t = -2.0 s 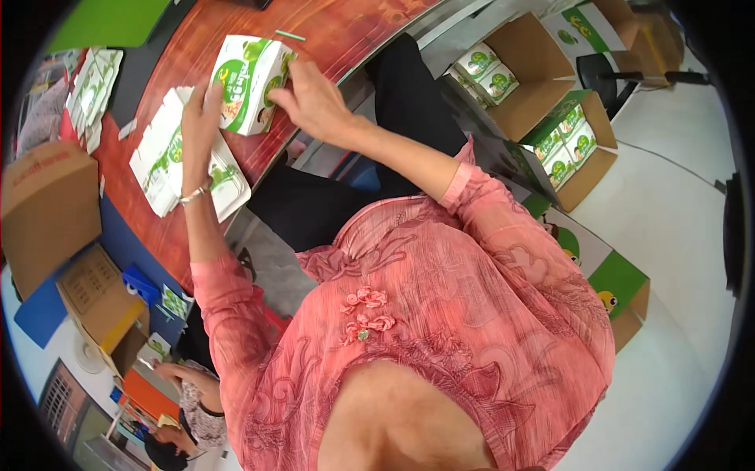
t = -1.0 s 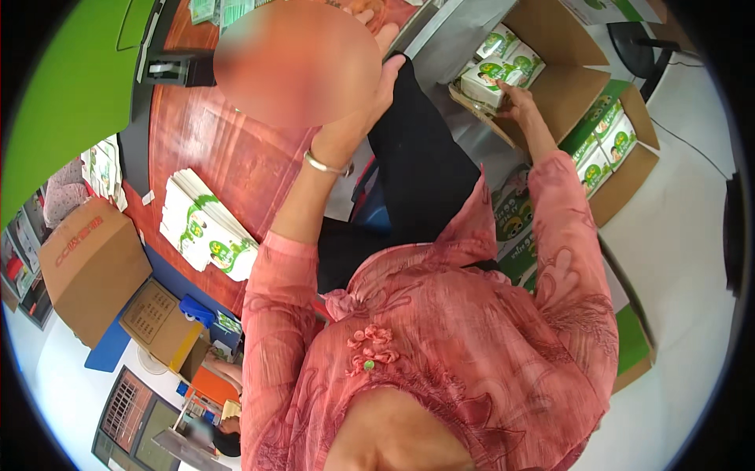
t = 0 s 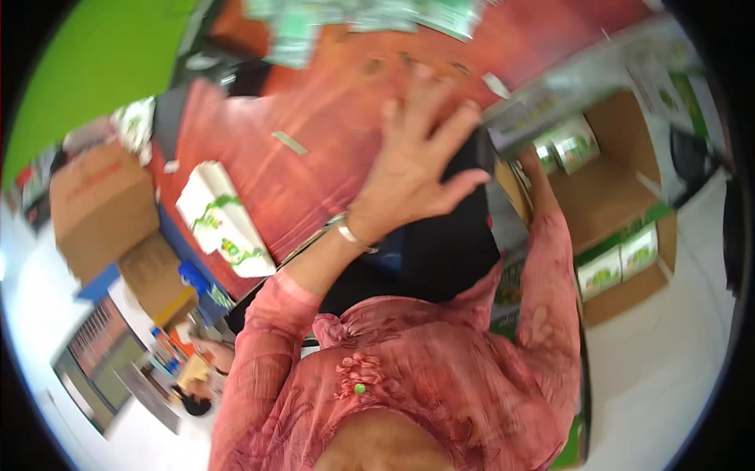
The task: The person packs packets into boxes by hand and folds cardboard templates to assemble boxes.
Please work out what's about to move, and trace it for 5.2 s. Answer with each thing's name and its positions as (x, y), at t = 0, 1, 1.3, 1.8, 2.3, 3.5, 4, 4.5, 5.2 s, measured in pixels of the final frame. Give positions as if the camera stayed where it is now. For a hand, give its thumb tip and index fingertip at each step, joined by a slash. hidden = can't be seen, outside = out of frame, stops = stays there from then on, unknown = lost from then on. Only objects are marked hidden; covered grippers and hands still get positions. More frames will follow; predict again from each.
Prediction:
green and white folding box template: (230, 227) (204, 264) (205, 256) (209, 314) (293, 327) (330, 324) (351, 312) (340, 328) (380, 312)
left hand: (462, 172)/(453, 107) (227, 250)/(207, 257) (228, 247)/(203, 258) (178, 292)/(166, 281) (266, 301)/(261, 261) (302, 301)/(300, 272) (323, 294)/(311, 266) (316, 305)/(317, 282) (361, 293)/(354, 269)
right hand: (498, 137)/(497, 128) (195, 234)/(159, 221) (184, 217)/(151, 204) (231, 308)/(220, 293) (302, 304)/(311, 285) (357, 289)/(358, 263) (375, 277)/(357, 243) (344, 292)/(342, 267) (383, 287)/(386, 260)

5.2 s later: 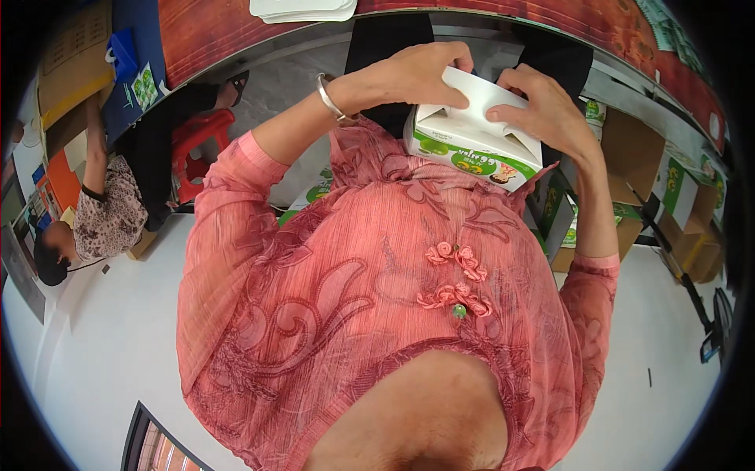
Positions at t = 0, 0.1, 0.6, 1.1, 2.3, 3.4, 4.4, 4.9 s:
green and white folding box template: (475, 132) (474, 125) (471, 107) outside outside stops
left hand: (465, 100)/(462, 77) (463, 95)/(460, 73) outside outside outside outside outside outside
right hand: (495, 112)/(508, 95) (497, 107)/(506, 91) (554, 124)/(495, 54) outside outside outside outside outside

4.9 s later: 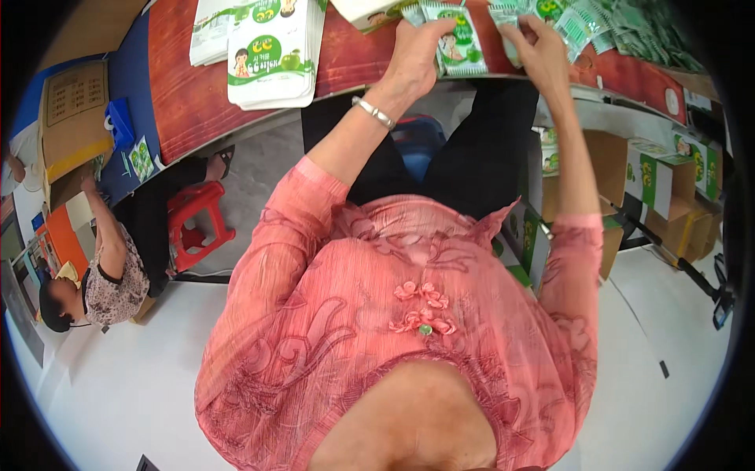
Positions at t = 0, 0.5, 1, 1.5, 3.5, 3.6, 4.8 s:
large bunch of green packets: (451, 41) (451, 47) (453, 42) (455, 42) (470, 50) (471, 50) (482, 45)
left hand: (452, 17)/(451, 6) (458, 18)/(459, 18) (454, 13)/(457, 15) (465, 16)/(461, 17) (480, 40)/(463, 25) stops
right hand: (507, 28)/(512, 20) (513, 16)/(521, 9) (481, 27)/(487, 30) (512, 5)/(519, 6) (559, 22)/(576, 22) (557, 22)/(575, 23) (544, 33)/(545, 33)

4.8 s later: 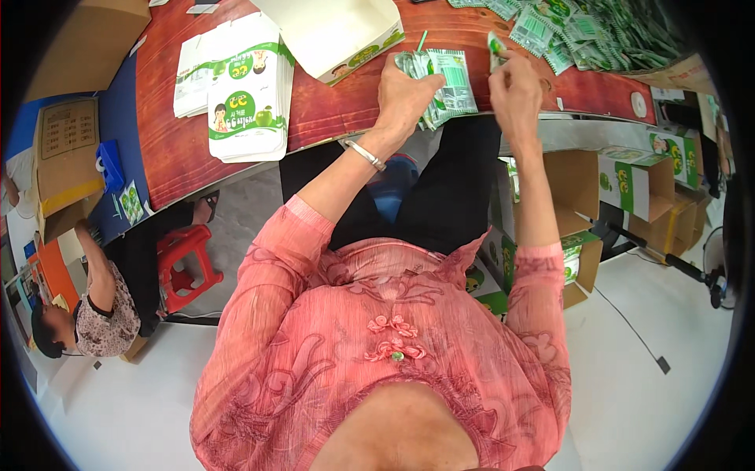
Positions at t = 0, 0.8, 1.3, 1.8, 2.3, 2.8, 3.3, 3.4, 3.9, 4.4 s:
right hand: (500, 66)/(501, 65) (465, 15)/(471, 12) (475, 93)/(474, 95) (517, 52)/(526, 47) (470, 77)/(470, 62) (498, 17)/(501, 13) (492, 44)/(500, 37) (497, 53)/(508, 46) (497, 62)/(500, 45) (496, 17)/(506, 1)

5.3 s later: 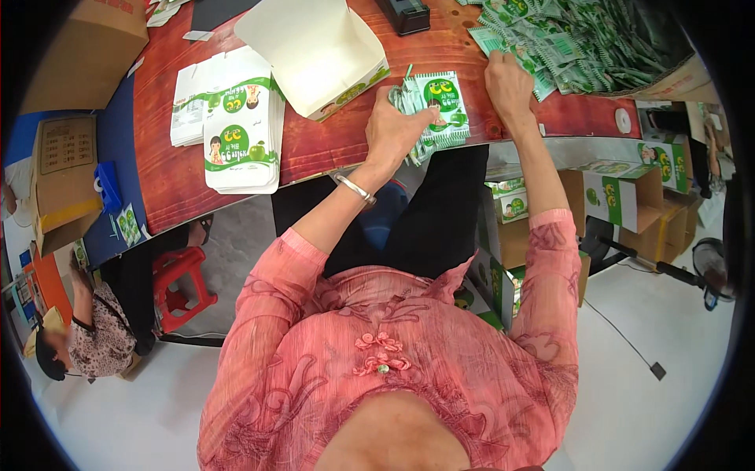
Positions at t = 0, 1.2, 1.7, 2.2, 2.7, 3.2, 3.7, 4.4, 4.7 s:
large bunch of green packets: (432, 113) (435, 114) (433, 112) (432, 111) (437, 110) (434, 110) (432, 109) (397, 79) (332, 44)
left hand: (434, 112)/(407, 100) (439, 111)/(408, 94) (438, 110)/(405, 91) (438, 109)/(401, 89) (440, 111)/(400, 89) (450, 119)/(408, 81) (442, 162)/(410, 72) (406, 87)/(353, 59) (322, 24)/(323, 26)
right hand: (493, 67)/(499, 68) (525, 69)/(527, 69) (487, 99)/(504, 84) (475, 101)/(497, 84) (478, 105)/(481, 82) (433, 110)/(451, 85) (432, 121)/(442, 77) (398, 87)/(399, 64) (317, 30)/(321, 30)

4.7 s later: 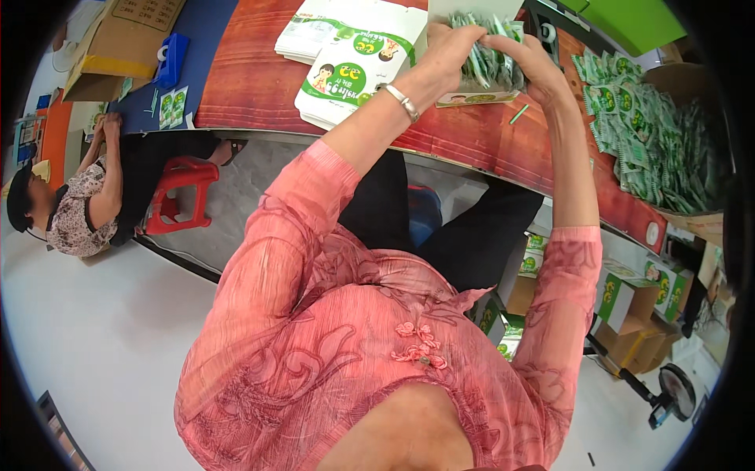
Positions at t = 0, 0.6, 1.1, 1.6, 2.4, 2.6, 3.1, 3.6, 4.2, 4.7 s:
large bunch of green packets: (486, 53) (466, 62) (467, 66) (475, 62) (466, 68) stops
green and white packet: (583, 176) (583, 176) (583, 176) (583, 176) (512, 137) (496, 138) (478, 131) (484, 138) (494, 136) (495, 138)
green and white packet: hidden hidden hidden hidden hidden hidden hidden (574, 96) (509, 133) (503, 141)
left hand: (485, 32)/(477, 32) (451, 50)/(439, 56) (467, 50)/(466, 55) (481, 95)/(479, 79) (513, 147)/(509, 144) (514, 120)/(520, 133) (495, 116)/(501, 126) (502, 126)/(504, 138) (520, 121)/(519, 129) (516, 116)/(518, 129)
right hand: (487, 36)/(480, 35) (453, 52)/(470, 43) (466, 63)/(488, 48) (536, 105)/(545, 93) (521, 139)/(522, 131) (566, 105)/(574, 97) (565, 98)/(569, 86) (564, 108)/(574, 108) (521, 155)/(525, 152) (553, 162)/(561, 164)

